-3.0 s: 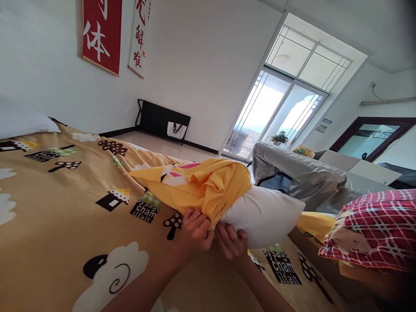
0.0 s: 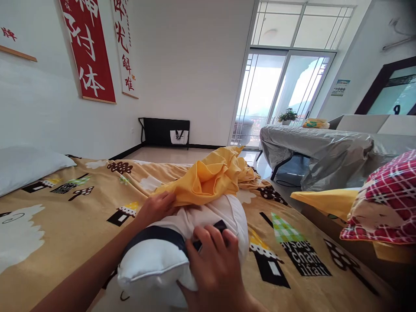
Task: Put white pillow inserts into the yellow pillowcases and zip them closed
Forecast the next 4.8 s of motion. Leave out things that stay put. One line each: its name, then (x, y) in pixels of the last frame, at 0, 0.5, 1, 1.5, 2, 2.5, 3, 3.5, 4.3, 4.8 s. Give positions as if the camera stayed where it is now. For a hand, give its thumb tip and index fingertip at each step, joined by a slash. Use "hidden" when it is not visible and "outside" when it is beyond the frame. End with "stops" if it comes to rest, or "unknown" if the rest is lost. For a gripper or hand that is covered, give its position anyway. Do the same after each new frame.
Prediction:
white pillow insert: (192, 230) (200, 234) (199, 242) (212, 237) (217, 242) (223, 233) (228, 241) (218, 233) (184, 235) (175, 245)
yellow pillowcase with carrot print: (205, 178) (210, 176) (211, 182) (211, 184) (212, 189) (207, 191) (210, 193) (202, 191) (167, 191) (172, 188)
left hand: (175, 202)/(173, 206) (194, 195)/(185, 196) (192, 205)/(183, 210) (184, 213)/(186, 208) (195, 217)/(201, 211) (192, 216)/(193, 217) (188, 233)/(193, 230) (180, 232)/(182, 231) (148, 245)/(143, 256) (162, 217)/(167, 211)
right hand: (181, 266)/(187, 247) (199, 217)/(211, 225) (196, 214)/(201, 217) (219, 209)/(224, 216) (229, 229)/(226, 220) (193, 248)/(196, 222) (197, 246)/(196, 234) (202, 264)/(200, 242) (204, 249)/(198, 226) (186, 264)/(188, 234)

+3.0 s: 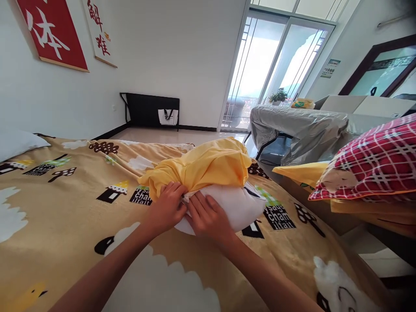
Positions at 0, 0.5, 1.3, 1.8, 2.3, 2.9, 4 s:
white pillow insert: (218, 206) (209, 201) (177, 204) (169, 211) (172, 211) (169, 202) (167, 195)
yellow pillowcase with carrot print: (202, 166) (194, 164) (158, 166) (163, 160) (170, 157) (161, 153) (138, 167)
left hand: (181, 203)/(186, 200) (173, 202)/(175, 201) (142, 215)/(138, 225) (154, 188)/(159, 183) (169, 190)/(166, 190) (163, 173)/(160, 180) (152, 177)/(151, 174)
right hand: (190, 213)/(189, 203) (195, 227)/(192, 209) (196, 213)/(191, 193) (180, 226)/(181, 201) (182, 230)/(184, 202) (174, 218)/(183, 188) (155, 185)/(156, 176)

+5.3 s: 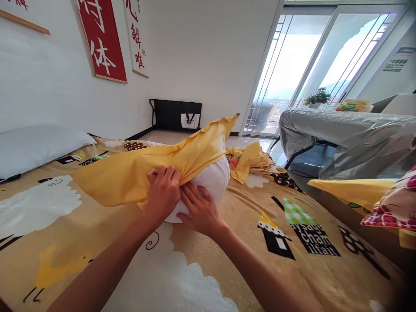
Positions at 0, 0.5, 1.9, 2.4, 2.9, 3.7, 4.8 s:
white pillow insert: (205, 184) (199, 176) (182, 166) (196, 173) (223, 189) (204, 233) hidden
yellow pillowcase with carrot print: (166, 163) (164, 161) (159, 151) (171, 158) (205, 157) (186, 186) (191, 217)
left hand: (172, 182)/(177, 182) (169, 179)/(173, 178) (165, 155)/(172, 154) (195, 188)/(206, 191) (198, 164)/(209, 168) (177, 229)/(190, 237) unknown
right hand: (178, 213)/(177, 191) (166, 193)/(161, 186) (158, 181)/(165, 166) (173, 180)/(173, 178) unknown

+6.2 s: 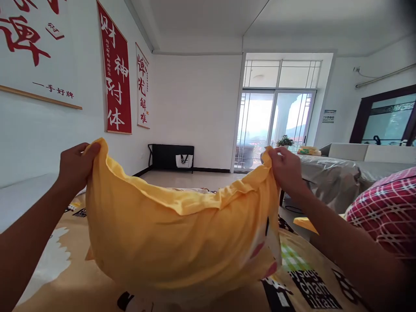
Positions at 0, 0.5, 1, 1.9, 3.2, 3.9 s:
white pillow insert: hidden (185, 279) (192, 211) (189, 184) (189, 182) hidden
yellow pillowcase with carrot print: (182, 238) (185, 225) (189, 249) (186, 229) (189, 193) (192, 219)
left hand: (94, 152)/(86, 158) (100, 154)/(92, 164) (165, 217)/(165, 213) (150, 181)/(143, 193) (141, 178)/(141, 179) (142, 238)/(140, 243)
right hand: (284, 147)/(284, 154) (295, 152)/(294, 160) (223, 222)/(224, 217) (227, 186)/(229, 191) (241, 179)/(241, 178) (247, 230)/(246, 234)

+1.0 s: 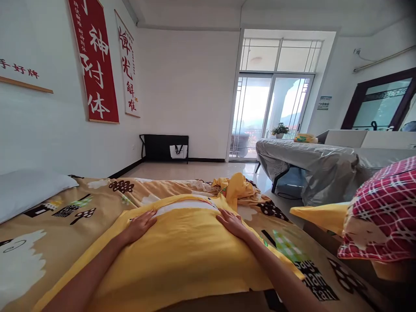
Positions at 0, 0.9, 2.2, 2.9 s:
white pillow insert: (185, 206) (180, 178) (180, 176) hidden
yellow pillowcase with carrot print: (182, 247) (176, 230) (180, 188) (184, 218)
left hand: (154, 215)/(155, 210) (131, 177)/(124, 191) (120, 174)/(122, 174) (124, 243)/(124, 248)
right hand: (218, 216)/(219, 210) (223, 178)/(225, 183) (239, 170)/(239, 170) (244, 226)/(243, 230)

